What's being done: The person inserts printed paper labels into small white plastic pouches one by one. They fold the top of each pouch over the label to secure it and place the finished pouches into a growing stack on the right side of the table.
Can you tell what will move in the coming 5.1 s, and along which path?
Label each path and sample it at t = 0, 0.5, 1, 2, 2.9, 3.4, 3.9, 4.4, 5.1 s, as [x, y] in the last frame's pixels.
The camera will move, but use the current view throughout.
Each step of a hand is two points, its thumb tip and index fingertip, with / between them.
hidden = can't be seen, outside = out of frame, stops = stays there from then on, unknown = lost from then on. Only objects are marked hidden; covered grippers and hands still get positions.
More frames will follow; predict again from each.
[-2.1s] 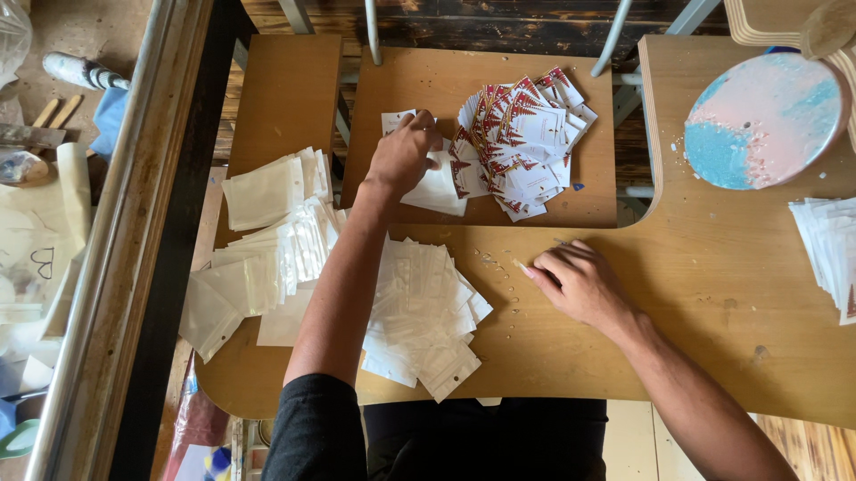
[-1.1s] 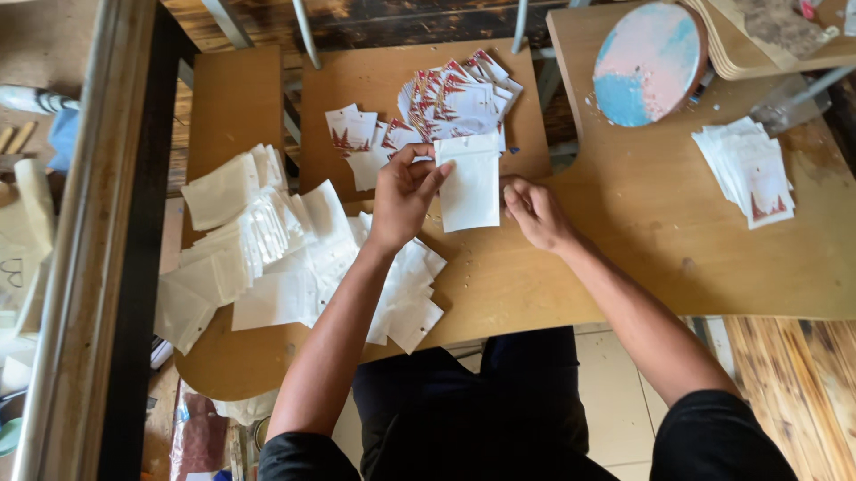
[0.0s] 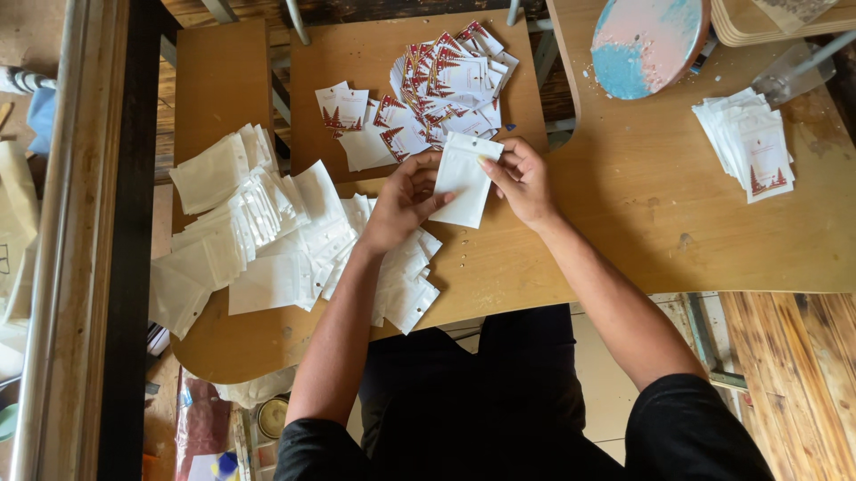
white plastic pouch: [464, 180] [448, 184] [454, 185] [445, 186] [441, 182] [438, 182] stops
red and white printed paper label: [460, 75] [460, 75] [460, 75] [460, 75] [460, 75] [459, 77] [455, 71] [463, 78] [501, 172]
left hand: [458, 198]/[451, 159] [428, 173]/[422, 157] [473, 215]/[477, 155] [461, 203]/[464, 167] [464, 199]/[459, 159] [464, 202]/[461, 161] [460, 198]/[455, 157] [464, 197]/[453, 157] [456, 205]/[448, 157]
right hand: [484, 162]/[489, 151] [476, 178]/[479, 177] [474, 182]/[484, 188] [467, 193]/[478, 194] [468, 100]/[465, 63] [457, 102]/[453, 64] [457, 89]/[451, 54] [463, 109]/[469, 53] [500, 202]/[506, 151]

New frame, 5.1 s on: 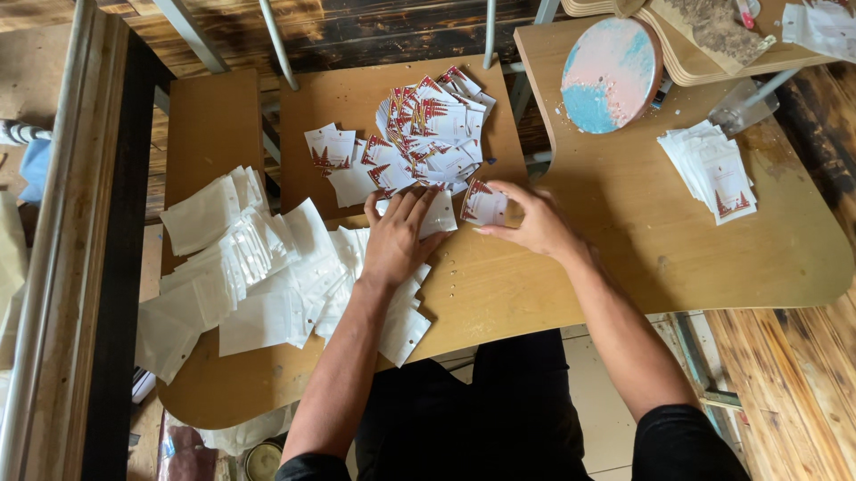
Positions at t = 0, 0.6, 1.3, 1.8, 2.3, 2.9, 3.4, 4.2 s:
white plastic pouch: [420, 212] [419, 215] [418, 215] [422, 218] [421, 220] [420, 218] [424, 220] [435, 225]
red and white printed paper label: [484, 204] [477, 210] [463, 215] [455, 219] [455, 220] [459, 215] [453, 219] [450, 225]
left hand: [444, 236]/[433, 191] [443, 239]/[433, 195] [445, 237]/[433, 196] [449, 239]/[441, 202] [447, 239]/[442, 201] [445, 239]/[438, 195] [449, 241]/[442, 197] [454, 248]/[454, 202]
right hand: [485, 233]/[488, 184] [483, 223]/[478, 192] [470, 223]/[466, 205] [465, 228]/[458, 211] [462, 234]/[461, 209] [483, 211]/[482, 207] [476, 219]/[475, 212] [469, 225]/[469, 219]

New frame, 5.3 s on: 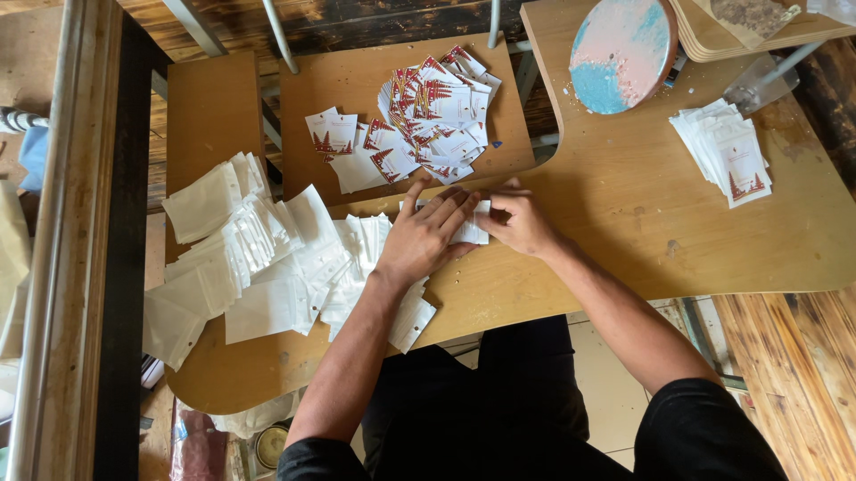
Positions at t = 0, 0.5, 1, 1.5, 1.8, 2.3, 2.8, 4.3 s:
white plastic pouch: [453, 220] [454, 223] [464, 200] [468, 207] [456, 212] [453, 216] [458, 221] [467, 209]
left hand: [477, 245]/[477, 197] [474, 251]/[477, 201] [451, 218]/[450, 169] [449, 199]/[443, 168] [436, 189]/[440, 190] [439, 189]/[440, 190] [447, 196]/[447, 199] [459, 206]/[454, 164]
right hand: [468, 217]/[490, 222] [469, 218]/[489, 225] [475, 209]/[488, 222] [488, 187]/[494, 204] [473, 192]/[483, 208] [470, 195]/[478, 212] [460, 191]/[461, 201] [487, 172]/[488, 185]

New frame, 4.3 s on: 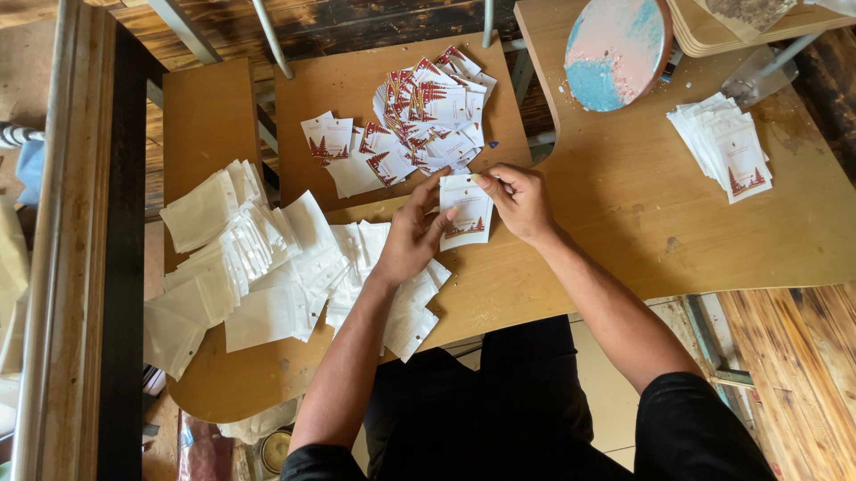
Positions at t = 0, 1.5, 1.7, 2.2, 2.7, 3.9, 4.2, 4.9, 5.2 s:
white plastic pouch: [464, 211] [751, 166] [750, 166] [739, 176] [750, 165] stops
red and white printed paper label: [464, 218] [749, 171] stops
white plastic pouch: [352, 174] [352, 174] [352, 174] [352, 174] [352, 174] [352, 174] [352, 174] [354, 109] [370, 92]
left hand: [454, 209]/[448, 167] [451, 209]/[460, 193] [450, 209]/[461, 193] [453, 210]/[462, 194] [437, 215]/[453, 199] [363, 183]/[351, 145] [364, 179]/[351, 141] [342, 117]/[337, 101] [362, 98]/[355, 99]
right hand: [482, 174]/[483, 187] [797, 137]/[781, 139] [796, 134]/[761, 117] [757, 137]/[747, 121] [683, 139]/[671, 111] [467, 189]/[460, 187] [467, 185]/[457, 183] stops

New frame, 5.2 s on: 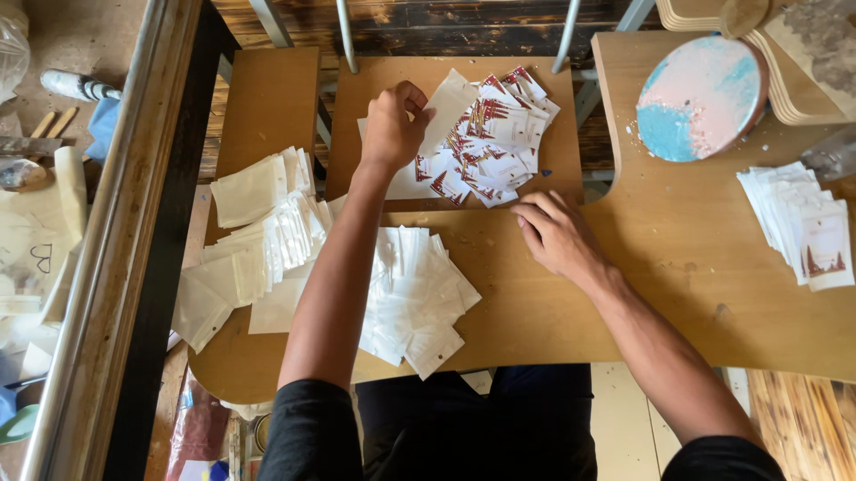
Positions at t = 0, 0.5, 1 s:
white plastic pouch: [445, 110] [488, 220] [497, 230]
left hand: [432, 111]/[425, 111] [475, 220]/[471, 203] [481, 234]/[483, 213]
right hand: [523, 218]/[513, 208] [543, 192]/[532, 198] [500, 205]/[501, 208]

